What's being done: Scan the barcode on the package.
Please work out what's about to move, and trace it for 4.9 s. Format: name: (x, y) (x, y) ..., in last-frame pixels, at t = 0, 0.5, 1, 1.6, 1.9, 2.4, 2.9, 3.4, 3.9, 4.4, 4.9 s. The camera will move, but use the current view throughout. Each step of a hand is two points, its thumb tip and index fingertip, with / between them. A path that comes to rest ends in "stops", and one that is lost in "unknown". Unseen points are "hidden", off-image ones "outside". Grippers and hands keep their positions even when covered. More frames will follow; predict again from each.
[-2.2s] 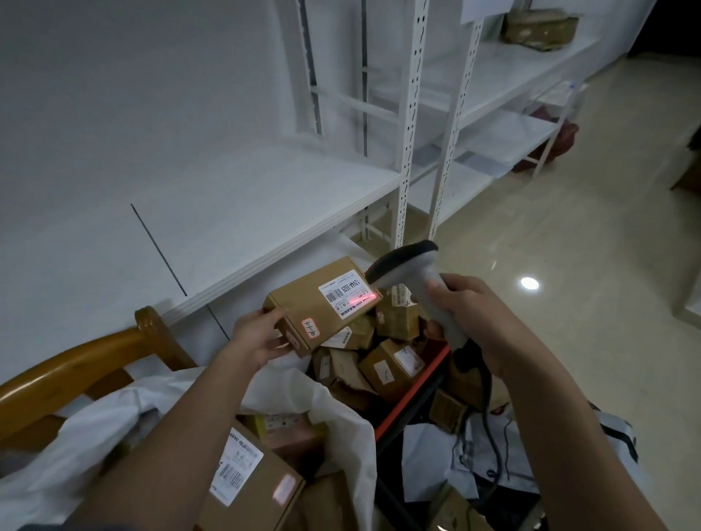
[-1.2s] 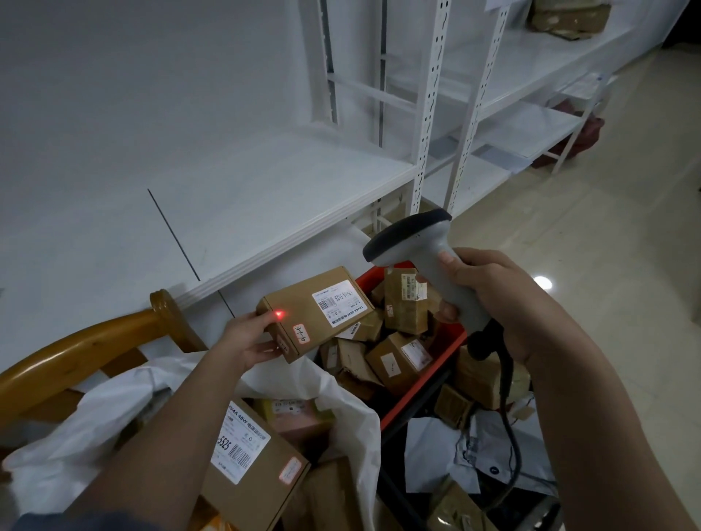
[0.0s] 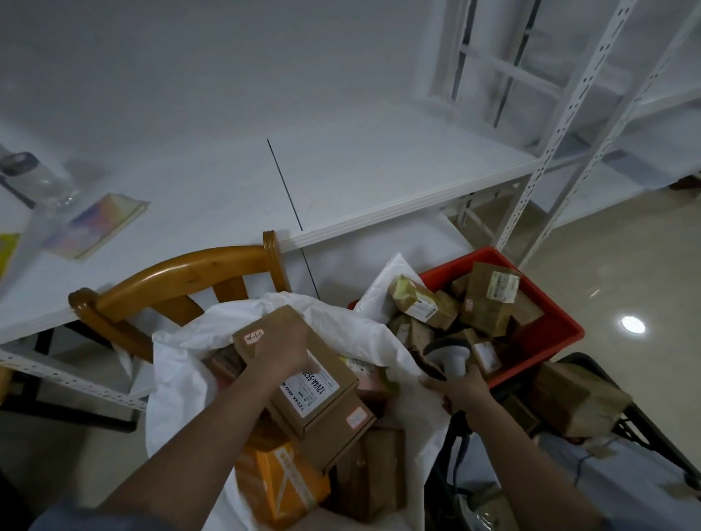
gray handheld barcode scanner: (451, 362) (435, 361) (406, 354) (356, 311) (347, 324) (367, 350) (375, 353) (350, 303) (283, 264) (298, 282) (312, 250)
flat brown cardboard box: (296, 367) (287, 359) (162, 359) (162, 359) (162, 359) (162, 359) (162, 359) (195, 345) (208, 330) (215, 335) (234, 358)
large white woven sack: (301, 416) (286, 429) (267, 427) (212, 442) (201, 480) (213, 487) (244, 483) (235, 462) (232, 395) (253, 396) (236, 401)
left hand: (318, 365)/(307, 336) (301, 388)/(304, 347) (218, 379)/(206, 369) (113, 413)/(98, 401) (79, 431)/(75, 411) (88, 442)/(83, 452) (135, 394)/(123, 381) (152, 355)/(159, 334) (176, 297)/(191, 304) (201, 320)/(211, 317) (215, 345)/(223, 335)
right hand: (419, 379)/(463, 365) (412, 390)/(429, 365) (376, 379)/(393, 358) (312, 338)/(345, 320) (310, 342)/(336, 334) (329, 368)/(367, 350) (353, 379)/(365, 377) (334, 335)/(351, 328) (271, 285)/(278, 272) (285, 306)/(298, 295) (292, 272)/(311, 255)

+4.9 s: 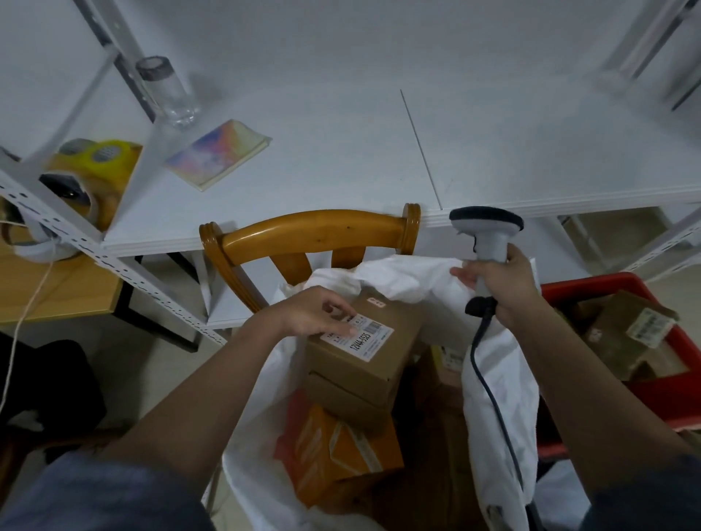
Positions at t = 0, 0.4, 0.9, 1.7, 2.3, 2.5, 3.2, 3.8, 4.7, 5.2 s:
gray handheld barcode scanner: (489, 244) (502, 248) (523, 226) (486, 248) (482, 246) (494, 249) (541, 367) (533, 475) (595, 435) (629, 448)
flat brown cardboard box: (365, 340) (384, 327) stops
large white woven sack: (383, 400) (391, 393) (387, 386) (385, 383) (383, 371) (380, 371) (369, 357) (367, 349) (373, 382) (378, 387)
left hand: (358, 327)/(360, 314) (336, 281)/(341, 257) (320, 228)/(331, 235) (286, 268)/(281, 273) (288, 256)/(284, 237) (303, 274)/(285, 236) (321, 388)/(271, 351) (329, 475)/(272, 447) (269, 452)/(259, 469) (277, 433)/(271, 450)
right hand: (457, 265)/(480, 249) (468, 271)/(494, 250) (485, 250)/(511, 232) (454, 267)/(476, 257) (451, 271)/(471, 260) (461, 276)/(486, 259) (502, 389)/(531, 371) (485, 498)/(533, 473) (531, 448)/(593, 429) (569, 446)/(637, 441)

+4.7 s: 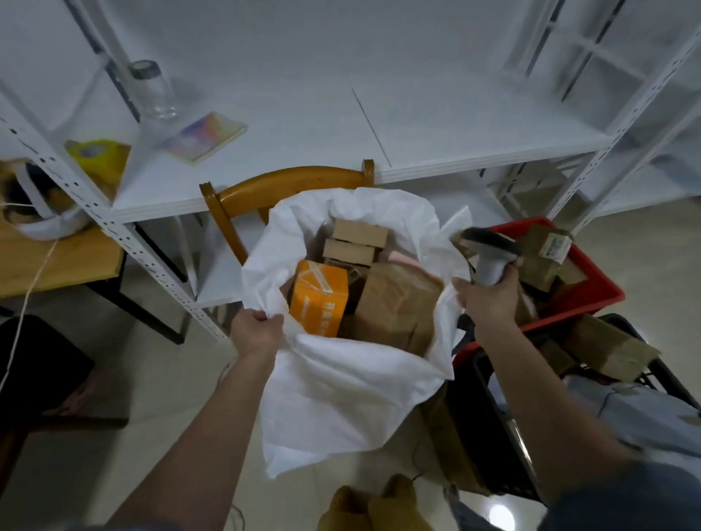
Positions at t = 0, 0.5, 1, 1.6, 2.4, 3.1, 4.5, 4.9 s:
gray handheld barcode scanner: (490, 259) (511, 267) (514, 254) (545, 280) outside outside outside outside
large white woven sack: (353, 326) (357, 329) (361, 331) (366, 336) (318, 317) stops
pale gray plastic mailer bag: (637, 416) (637, 416) (637, 416) (637, 416) (637, 416) (698, 422) (662, 371) (658, 279)
left hand: (278, 317)/(273, 324) (284, 300)/(280, 310) (282, 292)/(275, 301) (281, 298)/(263, 301) (532, 302)/(541, 285) outside/(698, 412) (635, 332)/(620, 327) (576, 272)/(563, 278)
right hand: (453, 276)/(491, 262) (476, 271)/(518, 268) (481, 261)/(518, 258) (511, 285)/(549, 288) (689, 346)/outside outside outside outside

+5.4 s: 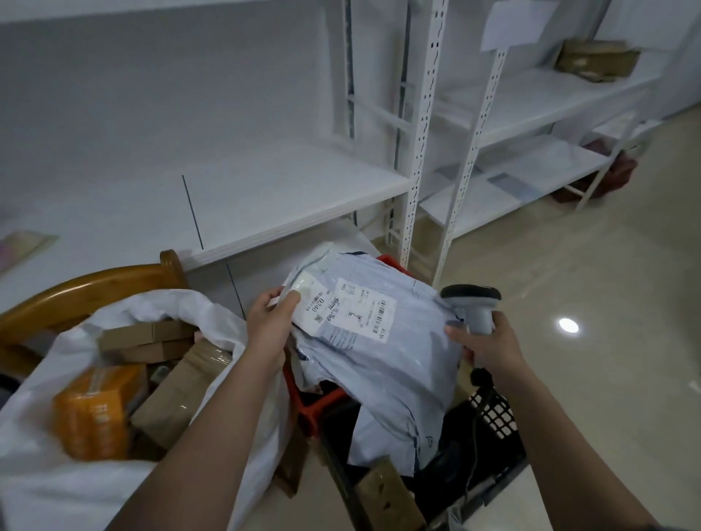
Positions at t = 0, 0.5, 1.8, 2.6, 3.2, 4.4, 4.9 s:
gray handheld barcode scanner: (474, 313) (505, 323) (485, 299) (464, 296) (460, 258) (307, 286) (329, 313)
pale gray plastic mailer bag: (372, 339) (390, 331) (385, 313) (355, 307) (349, 305) (82, 320) (12, 395)
left hand: (296, 293)/(292, 290) (347, 291)/(317, 296) (363, 316)/(294, 290) (355, 321)/(348, 325) (350, 320)/(342, 322) (91, 324)/(59, 361) (157, 342)/(133, 337)
right hand: (445, 326)/(470, 315) (469, 335)/(496, 332) (444, 317)/(482, 304) (472, 291)/(460, 305) (468, 250)/(455, 265) (305, 276)/(306, 296) (327, 301)/(327, 318)

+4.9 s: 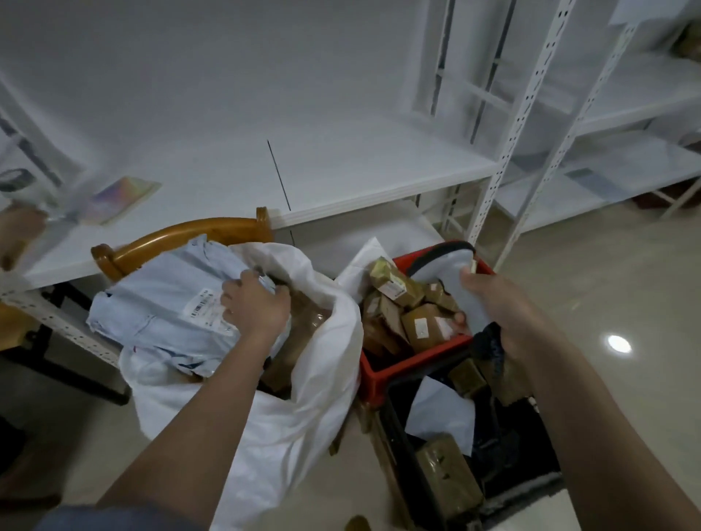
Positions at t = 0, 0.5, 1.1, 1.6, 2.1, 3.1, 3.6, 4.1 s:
gray handheld barcode scanner: (451, 278) (568, 326) (547, 390) (538, 388) (562, 372) (661, 259) (665, 273) (664, 263)
pale gray plastic mailer bag: (184, 307) (292, 304) stops
taped brown box with white label and red sticker: (449, 475) (449, 475) (458, 473) (461, 475) (486, 442) (579, 289) (593, 299) (523, 302)
left hand: (277, 285)/(255, 278) (450, 339)/(443, 322) (462, 439)/(429, 438) (467, 448)/(427, 439) (482, 420)/(430, 416) (556, 284)/(515, 274) (548, 299)/(538, 269) (516, 312)/(485, 301)
right hand: (455, 266)/(445, 284) (574, 319)/(560, 332) (550, 387)/(540, 398) (541, 384)/(531, 394) (564, 369)/(554, 376) (619, 283)/(650, 261) (639, 301)/(638, 274) (656, 256)/(636, 270)

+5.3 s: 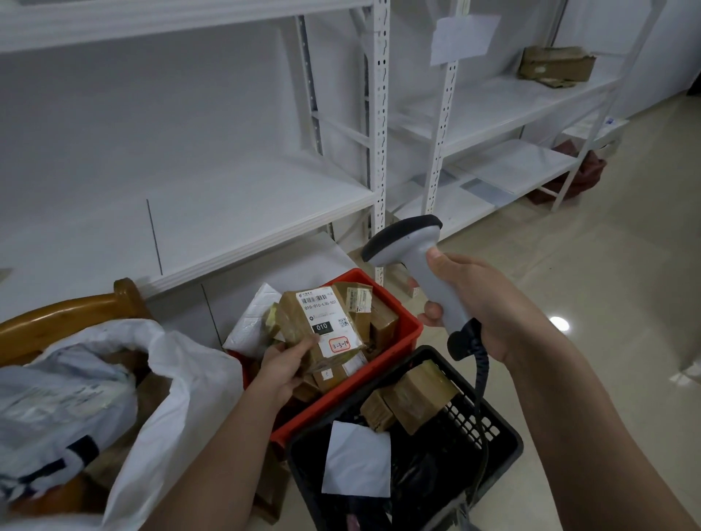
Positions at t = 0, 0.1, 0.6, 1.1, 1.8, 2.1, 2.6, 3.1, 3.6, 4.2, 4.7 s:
gray handheld barcode scanner: (418, 257) (401, 259) (271, 326) (248, 348) (399, 335) (472, 345) (491, 369) (478, 327) (427, 290) (435, 271) (423, 299)
taped brown box with white label and red sticker: (320, 326) (309, 324) (75, 370) (124, 384) (108, 361) stops
taped brown box with white and green label: (419, 395) (419, 395) (419, 395) (419, 395) (419, 395) (419, 395) (425, 386) (391, 351) (360, 322) (326, 336) (347, 335)
left hand: (320, 336)/(306, 335) (309, 334)/(299, 335) (56, 373)/(28, 392) (91, 368)/(64, 376) (268, 340)/(265, 326) (383, 375)/(374, 362) (436, 416)/(416, 377) (371, 351)/(366, 358) (315, 348)/(317, 336) (312, 331)/(296, 303) (315, 283)/(309, 279)
right hand: (423, 248)/(407, 265) (405, 249)/(392, 265) (270, 315)/(264, 342) (246, 338)/(244, 360) (402, 329)/(395, 345) (475, 342)/(464, 354) (496, 363)/(485, 375) (462, 328)/(468, 335) (385, 313)/(425, 290) (394, 303)/(432, 269) (392, 334)/(403, 301)

